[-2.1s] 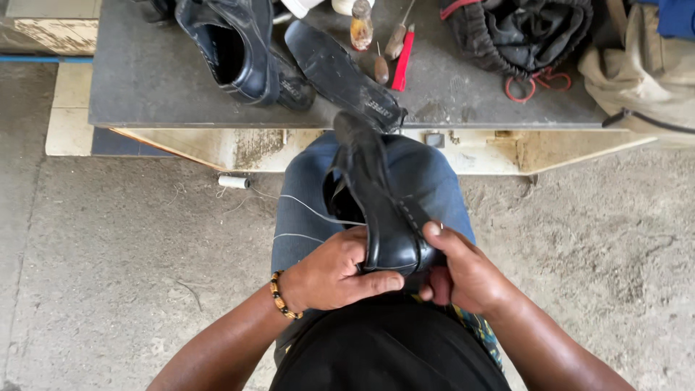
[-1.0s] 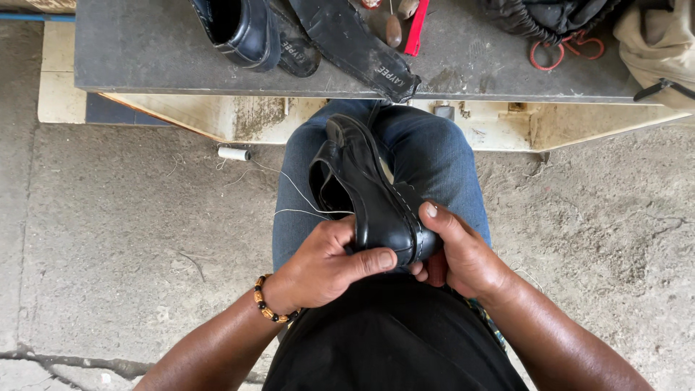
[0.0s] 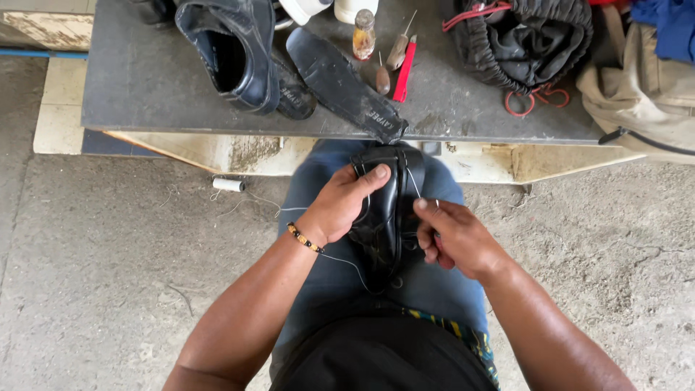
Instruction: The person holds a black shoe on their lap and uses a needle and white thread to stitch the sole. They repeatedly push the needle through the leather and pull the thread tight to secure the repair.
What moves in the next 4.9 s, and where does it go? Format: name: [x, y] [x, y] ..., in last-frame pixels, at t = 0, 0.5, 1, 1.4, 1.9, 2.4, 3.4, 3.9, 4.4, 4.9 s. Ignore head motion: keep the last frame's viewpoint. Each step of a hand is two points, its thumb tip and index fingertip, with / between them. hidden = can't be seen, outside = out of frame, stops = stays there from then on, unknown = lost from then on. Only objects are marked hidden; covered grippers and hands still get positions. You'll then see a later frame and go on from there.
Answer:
black leather shoe: [387, 212] [374, 205] [357, 188] [358, 203] [378, 181] [379, 208] [384, 217] [385, 216] [387, 214] [385, 207]
red-handled stitching awl: [442, 244] [485, 209] [510, 219] [512, 224] [520, 172] [592, 164] [429, 214] [432, 215] [427, 210] [411, 196]
white thread: [415, 187] [430, 174] [434, 174] [432, 183] [443, 222] [431, 208] [378, 244] stops
left hand: [388, 166]/[395, 164] [383, 191]/[379, 177] [365, 185]/[364, 158] [364, 185]/[364, 170] [386, 158]/[387, 144] [385, 211]/[377, 206] [385, 213]/[380, 205] [383, 217]/[378, 212] [386, 216]/[382, 209] [387, 209]/[382, 205]
right hand: [418, 198]/[420, 240] [463, 184]/[456, 198] [483, 201]/[473, 213] [485, 204]/[476, 218] [500, 182]/[500, 198] [566, 152]/[566, 155] [423, 220]/[412, 200] [427, 223]/[411, 200] [429, 213]/[411, 197] [423, 201]/[405, 193]

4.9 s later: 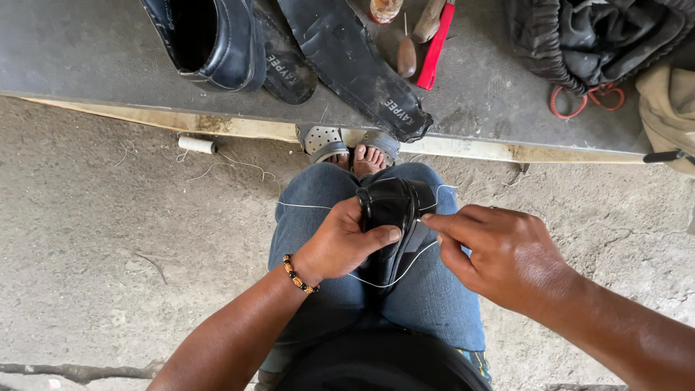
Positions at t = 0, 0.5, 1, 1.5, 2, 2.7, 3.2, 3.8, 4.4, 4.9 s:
red-handled stitching awl: [432, 225] [426, 228] [439, 236] [422, 229] [416, 226] [421, 223] [443, 224] [443, 231] [450, 233] [475, 218]
white thread: [396, 279] [396, 279] [396, 279] [396, 279] [396, 279] [396, 279] [346, 233] [375, 275] [379, 283] [398, 284]
left hand: [399, 231]/[394, 226] [393, 236]/[389, 229] [369, 256]/[399, 228] [366, 249]/[383, 235] [369, 246]/[378, 233] [377, 244]/[386, 233] [299, 230]/[311, 224] [391, 212]/[397, 210] [377, 222]/[383, 229] [375, 222]/[392, 219]
right hand: [446, 232]/[426, 220] [441, 240]/[423, 224] [453, 253]/[441, 233] [439, 242]/[424, 229] [430, 239]/[424, 230] [427, 240]/[438, 231] [440, 236]/[445, 215] [430, 232]/[445, 220] [434, 236]/[462, 223] [423, 240]/[477, 210]

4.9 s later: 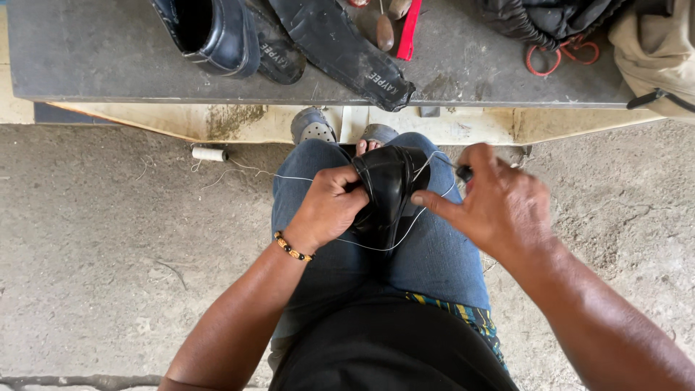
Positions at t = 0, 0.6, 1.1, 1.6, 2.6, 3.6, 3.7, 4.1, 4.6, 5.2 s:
red-handled stitching awl: [464, 174] [436, 187] [425, 181] [433, 190] [469, 165] [433, 193] [443, 192] [461, 203] [424, 178] [448, 185]
white thread: [396, 243] [367, 251] [367, 251] [368, 252] [466, 183] [402, 217] [401, 218] [395, 208] [402, 178] [327, 193]
left hand: [370, 188]/[386, 184] [257, 158]/[260, 153] [265, 162]/[265, 148] [298, 166]/[298, 150] [465, 167]/[485, 146] [333, 184]/[332, 164] [333, 183]/[331, 174] [303, 194]/[298, 212] [334, 193]/[329, 192] [320, 199]/[307, 209]
right hand: [416, 199]/[466, 168] [437, 190]/[424, 187] [421, 184]/[413, 171] [427, 196]/[422, 188] [437, 167]/[446, 193] [403, 192]/[410, 191] [417, 193]/[417, 195] [464, 172]/[456, 191] [380, 191]/[426, 183] [402, 194]/[421, 175]

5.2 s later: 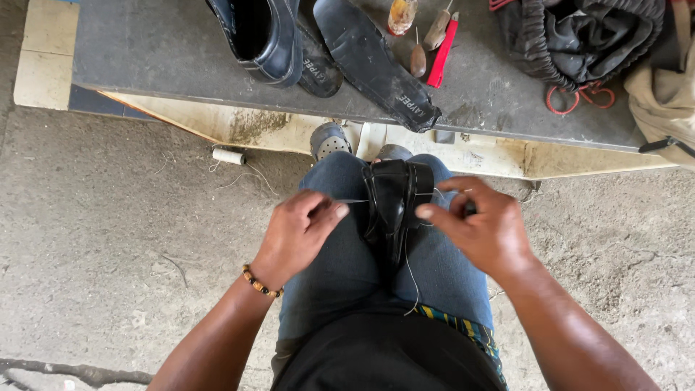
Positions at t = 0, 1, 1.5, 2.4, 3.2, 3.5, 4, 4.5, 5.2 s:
black leather shoe: [395, 204] [414, 247] [402, 235] [418, 217] [397, 258] [370, 239] [362, 246] [350, 212] [356, 214]
red-handled stitching awl: [467, 206] [492, 268] [484, 284] hidden hidden hidden hidden hidden hidden
white thread: [354, 201] [299, 242] [299, 242] [360, 276] [458, 375] stops
left hand: [345, 207]/[330, 216] [410, 271]/[427, 264] [399, 270]/[392, 275] [324, 211]/[318, 223] [357, 268]/[392, 212] [386, 274]/[414, 234] [401, 275]/[418, 235] [431, 315]/[432, 272] [366, 269]/[376, 256]
right hand: [422, 210]/[442, 194] [470, 299]/[463, 194] [448, 317]/[444, 208] [490, 264]/[421, 276] [473, 239]/[465, 271] [439, 189]/[424, 230] [418, 197]/[399, 207] [429, 197]/[386, 193] [426, 198]/[410, 241]

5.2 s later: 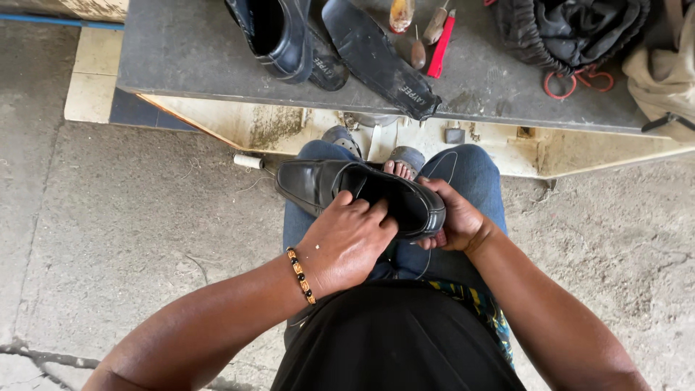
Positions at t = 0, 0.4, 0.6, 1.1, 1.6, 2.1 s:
black leather shoe: [364, 195] [426, 176] [428, 185] [407, 187] [423, 183] [423, 194]
red-handled stitching awl: hidden [487, 233] [480, 231] [480, 188] [474, 176] [468, 184]
left hand: [373, 243]/[382, 231] [425, 231]/[414, 195] [434, 212]/[437, 196] [418, 196]/[417, 170] [439, 176]/[439, 147] [433, 169]/[431, 151]
right hand: [431, 181]/[418, 223] [500, 148]/[443, 199] [490, 155]/[428, 207] [441, 192]/[451, 153] [452, 170]/[455, 121] [450, 164]/[450, 140]

